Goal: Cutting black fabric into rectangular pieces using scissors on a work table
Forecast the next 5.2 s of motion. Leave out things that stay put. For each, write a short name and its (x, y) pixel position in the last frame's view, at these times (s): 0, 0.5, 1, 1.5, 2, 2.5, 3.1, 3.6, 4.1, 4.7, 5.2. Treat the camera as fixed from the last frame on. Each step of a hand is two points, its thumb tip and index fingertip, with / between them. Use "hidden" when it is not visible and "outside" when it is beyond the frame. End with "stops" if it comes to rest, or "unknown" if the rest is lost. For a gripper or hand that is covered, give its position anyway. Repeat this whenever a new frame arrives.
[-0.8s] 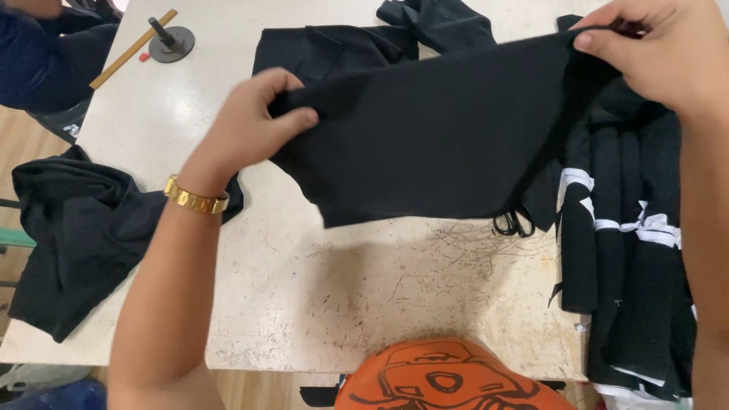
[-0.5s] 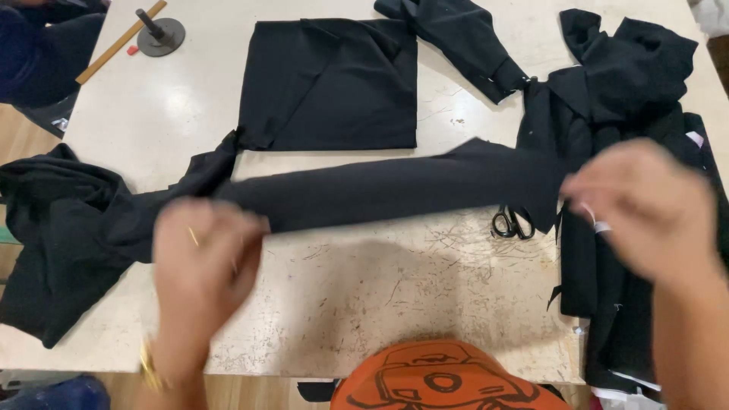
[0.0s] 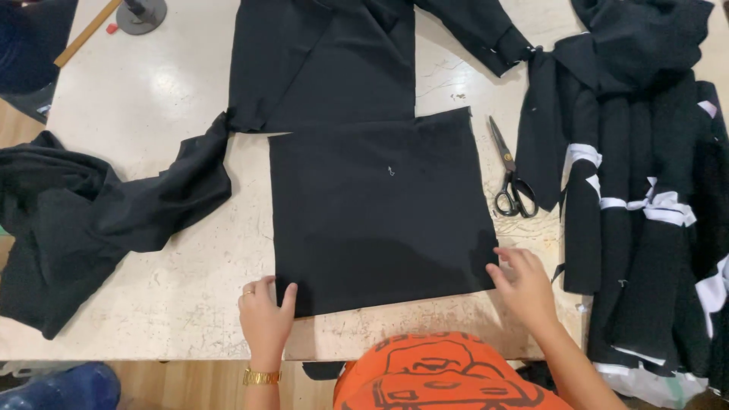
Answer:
black rectangular fabric panel with white mark: (382, 214) (385, 224) (379, 130) (378, 130) (378, 186) (378, 193) stops
narrow black fabric strip: (543, 131) (543, 131) (543, 131) (543, 131) (543, 131) (543, 131) (543, 131) (570, 94) (554, 164) (453, 368) (470, 290)
left hand: (293, 287)/(273, 279) (297, 295)/(289, 302) (233, 76)/(224, 71) (266, 210)/(253, 199) (286, 263)/(277, 251) (291, 258)/(273, 249) (285, 249)/(270, 241) (282, 251)/(266, 244) (384, 229)/(361, 189) (457, 255)/(419, 260) (444, 250)/(448, 244)
right hand: (492, 268)/(496, 252) (498, 277)/(505, 285) (553, 30)/(569, 12) (518, 174)/(525, 165) (487, 245)/(492, 237) (517, 206)/(526, 210) (540, 198)/(546, 181) (574, 161)/(570, 160) (586, 161)/(594, 167) (520, 260)/(502, 264) (459, 256)/(456, 230)

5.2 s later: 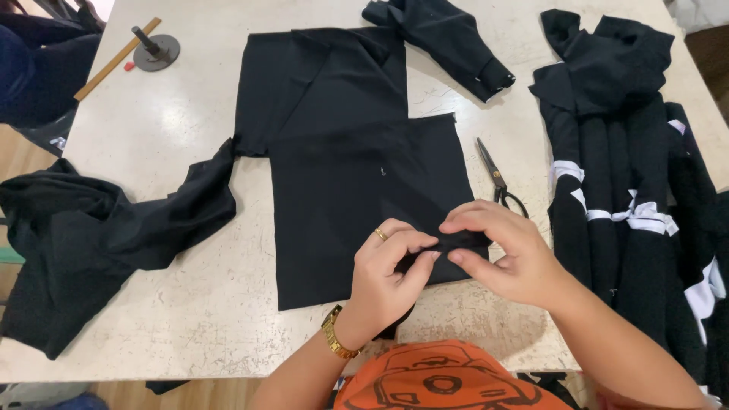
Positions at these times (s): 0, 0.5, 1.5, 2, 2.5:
narrow black fabric strip: (444, 251) (448, 253) (444, 280) (460, 264) (499, 206)
left hand: (433, 246)/(436, 240) (432, 255)/(434, 248) (449, 268)/(449, 269) (431, 287)/(423, 279) (360, 253)/(357, 253)
right hand: (447, 251)/(443, 227) (463, 227)/(457, 234) (450, 291)/(443, 257) (521, 224)/(519, 220) (599, 149)/(602, 143)

